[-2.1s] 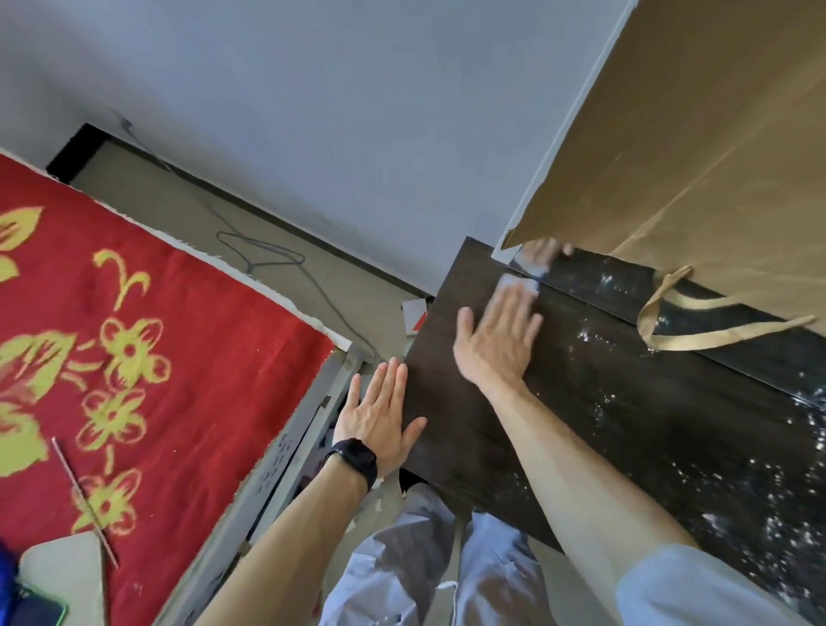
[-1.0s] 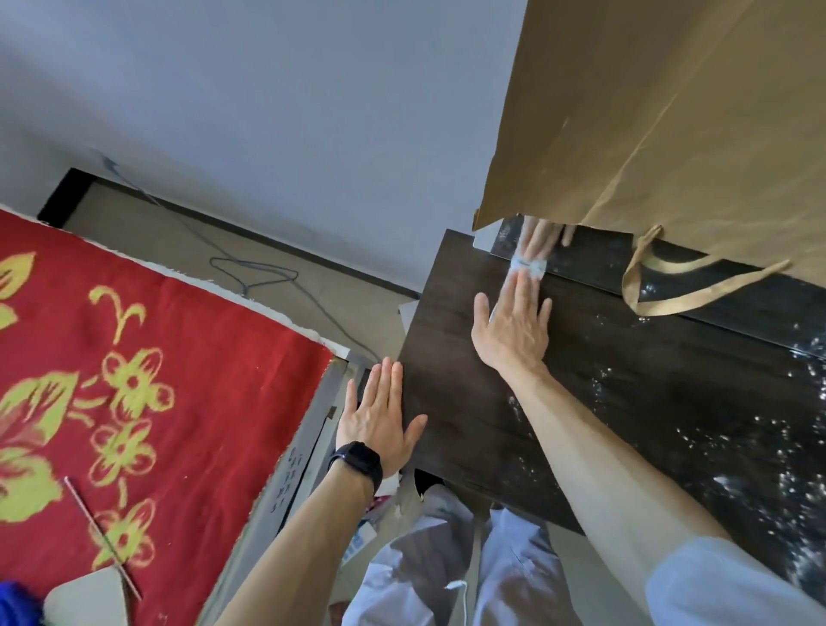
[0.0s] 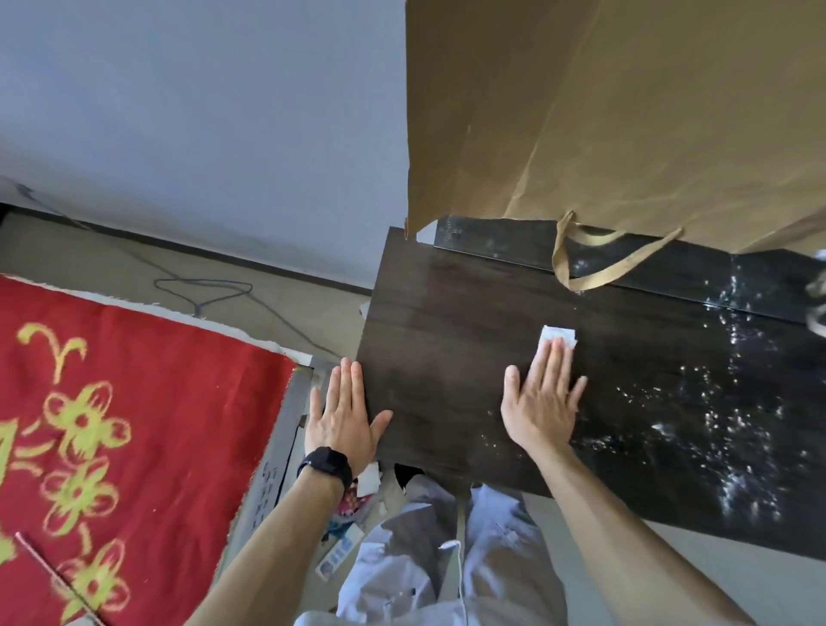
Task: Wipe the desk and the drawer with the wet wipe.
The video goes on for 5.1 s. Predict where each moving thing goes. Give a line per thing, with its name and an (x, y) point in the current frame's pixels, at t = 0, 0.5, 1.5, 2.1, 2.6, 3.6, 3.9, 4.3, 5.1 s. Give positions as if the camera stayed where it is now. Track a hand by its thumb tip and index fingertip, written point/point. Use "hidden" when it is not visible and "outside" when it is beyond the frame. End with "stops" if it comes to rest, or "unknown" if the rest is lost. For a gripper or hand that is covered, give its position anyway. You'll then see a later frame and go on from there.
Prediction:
white wet wipe: (558, 338) (564, 376) (629, 411) (610, 367) (581, 323) (642, 334) (567, 380) (615, 427) outside
left hand: (388, 401)/(352, 360) (386, 455)/(378, 417) (419, 460)/(406, 413) (438, 433)/(425, 389) (451, 397)/(443, 354) (466, 398)/(444, 354) (521, 421)/(504, 379) (545, 444)/(523, 404) (626, 461)/(609, 419)
right hand: (518, 370)/(555, 346) (519, 408)/(561, 383) (588, 439)/(625, 416) (569, 390)/(605, 369) (545, 347)/(570, 326) (613, 361)/(638, 338) (549, 427)/(565, 390) (606, 479)/(619, 434) (797, 496)/(825, 474)

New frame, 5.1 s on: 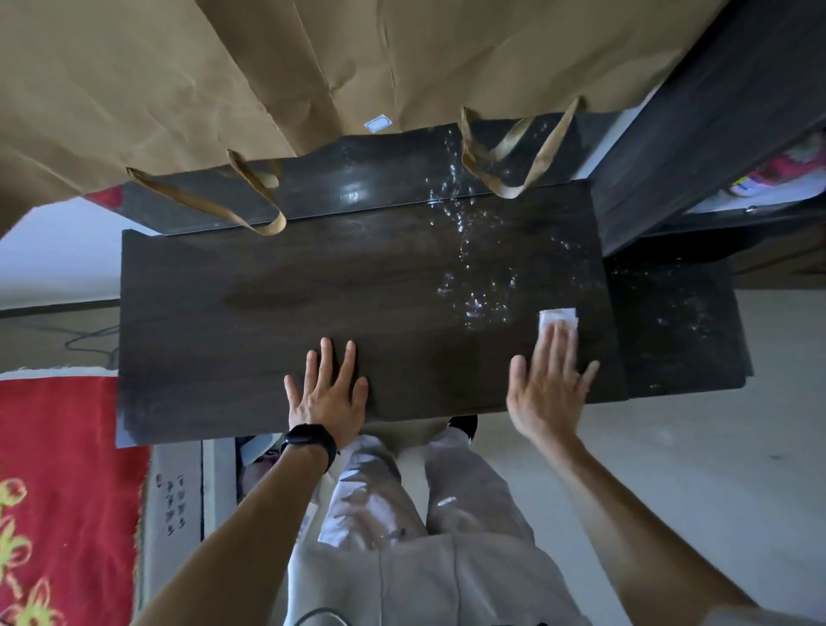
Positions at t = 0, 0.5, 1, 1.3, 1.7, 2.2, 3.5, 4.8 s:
white wet wipe: (558, 321) (502, 296) (427, 304) (500, 239) (477, 225) (481, 203) (450, 206) (632, 313)
left hand: (360, 375)/(347, 342) (364, 374)/(346, 340) (359, 373)/(343, 339) (360, 373)/(342, 337) (359, 373)/(345, 340) (336, 322)/(322, 289) (380, 315)/(356, 284) (416, 318)/(383, 293)
right hand: (525, 355)/(556, 326) (472, 333)/(501, 300) (417, 351)/(431, 309) (477, 280)/(498, 249) (460, 265)/(479, 231) (457, 239)/(487, 210) (436, 245)/(455, 208) (576, 324)/(628, 319)

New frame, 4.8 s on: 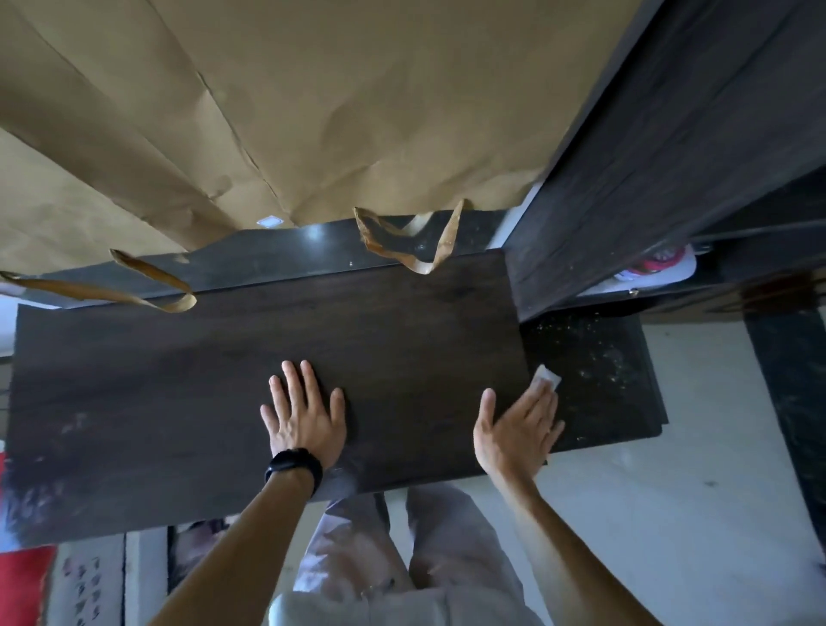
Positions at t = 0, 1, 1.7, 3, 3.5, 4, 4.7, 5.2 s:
white wet wipe: (546, 379) (523, 365) (374, 368) (521, 424) (512, 391) (512, 364) (551, 316) (564, 281)
left hand: (338, 391)/(305, 364) (402, 478)/(383, 440) (341, 489)/(313, 462) (523, 400)/(500, 366) stops
right hand: (494, 392)/(544, 383) (487, 408)/(523, 375) (374, 414)/(376, 369) (540, 457)/(526, 427) (528, 425)/(519, 392) (524, 389)/(517, 357) (543, 353)/(548, 320) (541, 306)/(559, 281)

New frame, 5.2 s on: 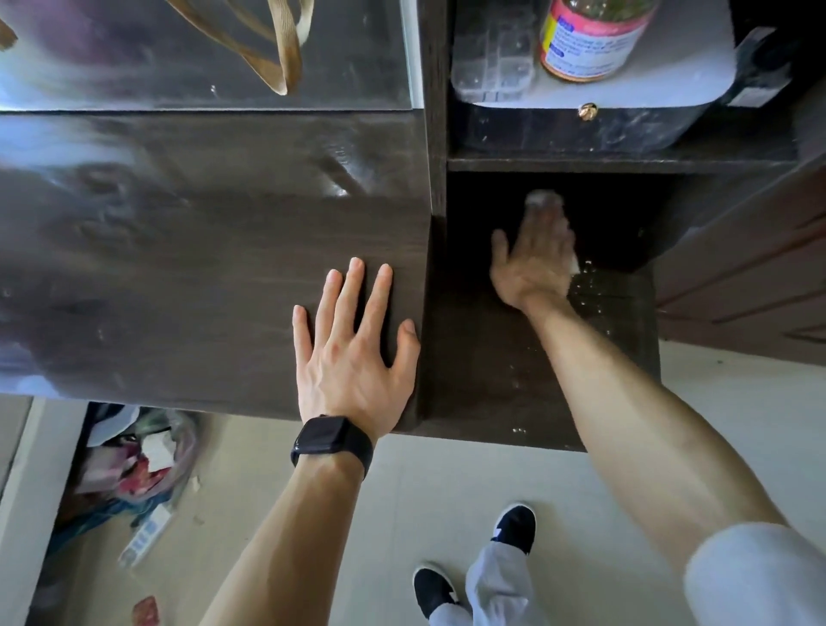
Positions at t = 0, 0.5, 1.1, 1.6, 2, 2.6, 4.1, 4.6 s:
white wet wipe: (545, 204) (540, 213) (602, 257) (645, 292) (533, 378) (497, 386) (658, 279) (650, 277)
right hand: (505, 233)/(542, 207) (502, 249)/(539, 219) (555, 287)/(599, 262) (586, 322)/(639, 299) (517, 444)/(529, 391) (497, 445)/(502, 396) (593, 288)/(644, 281) (595, 304)/(641, 281)

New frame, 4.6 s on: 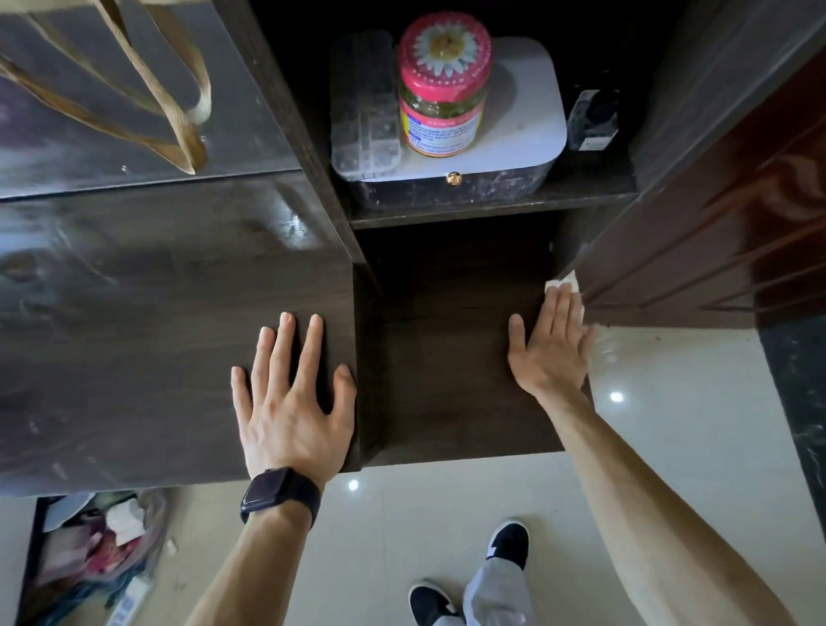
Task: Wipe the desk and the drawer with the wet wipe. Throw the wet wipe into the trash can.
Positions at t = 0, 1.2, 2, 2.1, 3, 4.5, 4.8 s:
white wet wipe: (564, 287) (344, 472) (507, 446) (489, 434) hidden hidden hidden
right hand: (521, 317)/(558, 290) (378, 490)/(352, 464) (479, 502)/(510, 457) (466, 493)/(491, 448) (579, 413)/(592, 431) unknown

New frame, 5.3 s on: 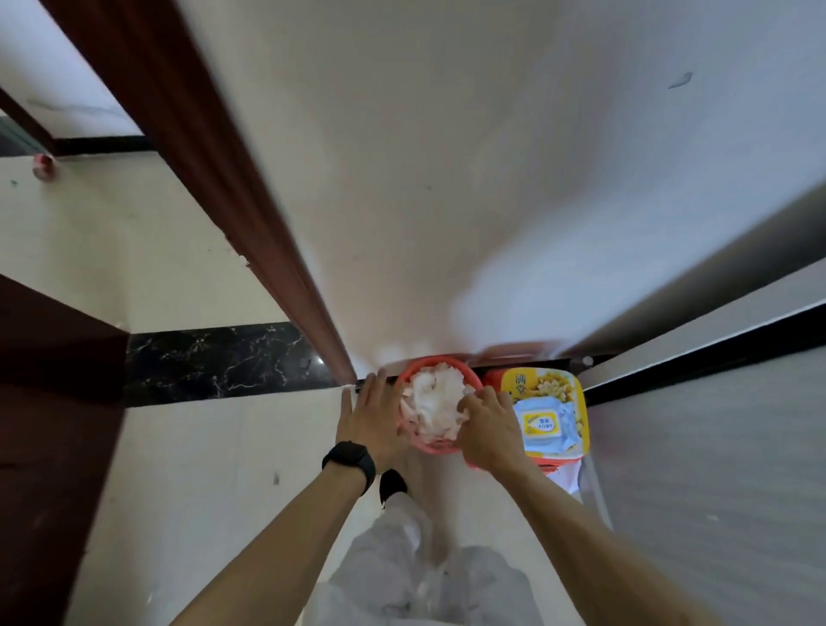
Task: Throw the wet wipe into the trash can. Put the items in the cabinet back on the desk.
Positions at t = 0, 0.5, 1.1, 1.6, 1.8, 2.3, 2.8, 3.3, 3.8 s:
left hand: (406, 420)/(399, 372) (400, 290)/(381, 238) (320, 352)/(303, 328) unknown
right hand: (471, 430)/(462, 410) (463, 402)/(453, 372) (420, 298)/(397, 289) outside unknown

